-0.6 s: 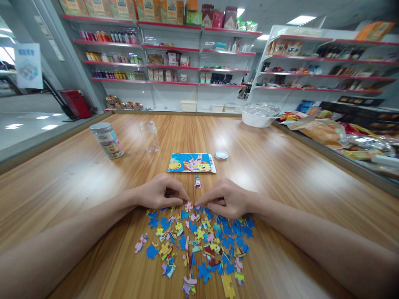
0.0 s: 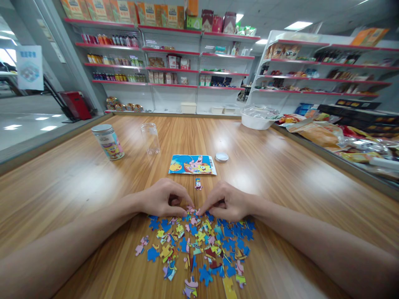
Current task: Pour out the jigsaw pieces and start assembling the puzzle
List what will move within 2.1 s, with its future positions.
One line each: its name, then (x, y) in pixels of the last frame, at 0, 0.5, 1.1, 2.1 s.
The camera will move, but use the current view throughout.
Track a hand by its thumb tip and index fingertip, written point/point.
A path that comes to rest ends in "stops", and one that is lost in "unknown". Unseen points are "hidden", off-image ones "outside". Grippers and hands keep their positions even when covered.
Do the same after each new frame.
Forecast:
left hand: (189, 216)/(192, 210) (188, 215)/(182, 213) (186, 214)/(182, 213) (185, 193)/(198, 194)
right hand: (213, 211)/(199, 218) (206, 218)/(191, 220) (197, 224)/(190, 226) (199, 201)/(199, 201)

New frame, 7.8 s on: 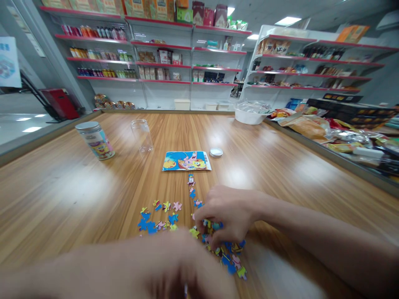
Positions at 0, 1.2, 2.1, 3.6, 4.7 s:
yellow and pink puzzle piece: hidden (203, 192) (198, 190) stops
left hand: (221, 254)/(221, 294) (186, 193)/(190, 193) (186, 190)/(194, 189) stops
right hand: (212, 250)/(205, 233) (202, 191)/(206, 188) (198, 194)/(201, 186) (204, 188)/(196, 188) (206, 190)/(195, 191)

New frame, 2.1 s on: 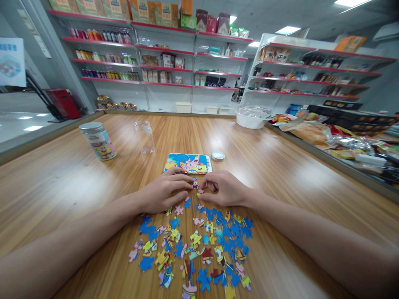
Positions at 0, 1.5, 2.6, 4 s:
right hand: (200, 198)/(203, 190) (207, 192)/(198, 192) (208, 194)/(197, 195) (207, 195)/(196, 196)

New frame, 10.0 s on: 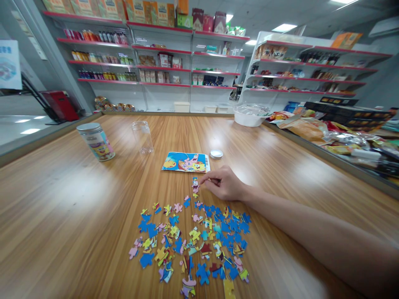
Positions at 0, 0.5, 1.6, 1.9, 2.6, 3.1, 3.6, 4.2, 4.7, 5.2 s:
blue and yellow puzzle piece: (156, 208) (156, 208) (156, 208) (157, 207) (162, 191) (174, 200) (182, 203) (182, 205) hidden hidden
right hand: (206, 183)/(200, 186) (204, 182)/(198, 184) (199, 190)/(211, 190) (199, 190)/(211, 190) (199, 191)/(209, 190) (199, 194)/(194, 193) (202, 198)/(196, 198) (207, 205)/(203, 208) (209, 212)/(206, 204) (211, 213)/(219, 195)

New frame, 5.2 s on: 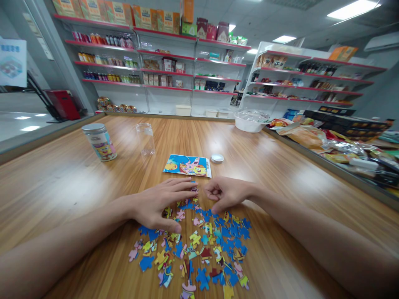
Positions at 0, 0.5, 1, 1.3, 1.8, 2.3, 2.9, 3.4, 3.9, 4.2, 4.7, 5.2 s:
red and yellow puzzle piece: hidden hidden hidden hidden hidden hidden (176, 252) (180, 247) (186, 226) (198, 196) stops
left hand: (179, 237)/(201, 194) (173, 245)/(201, 195) (162, 256)/(200, 195) (158, 259)/(200, 196) (155, 264)/(201, 198) (155, 261)/(200, 200) (176, 236)/(200, 195) (185, 207)/(196, 202) (185, 203)/(193, 203) stops
right hand: (212, 217)/(220, 199) (217, 231)/(225, 208) (213, 227)/(224, 207) (209, 218)/(223, 202) (191, 241)/(191, 239) (182, 264)/(179, 264) (179, 263)/(183, 250) (181, 255)/(183, 243) (189, 223)/(189, 224) (199, 195)/(201, 196) (198, 194)/(198, 194) (200, 192)/(200, 193)

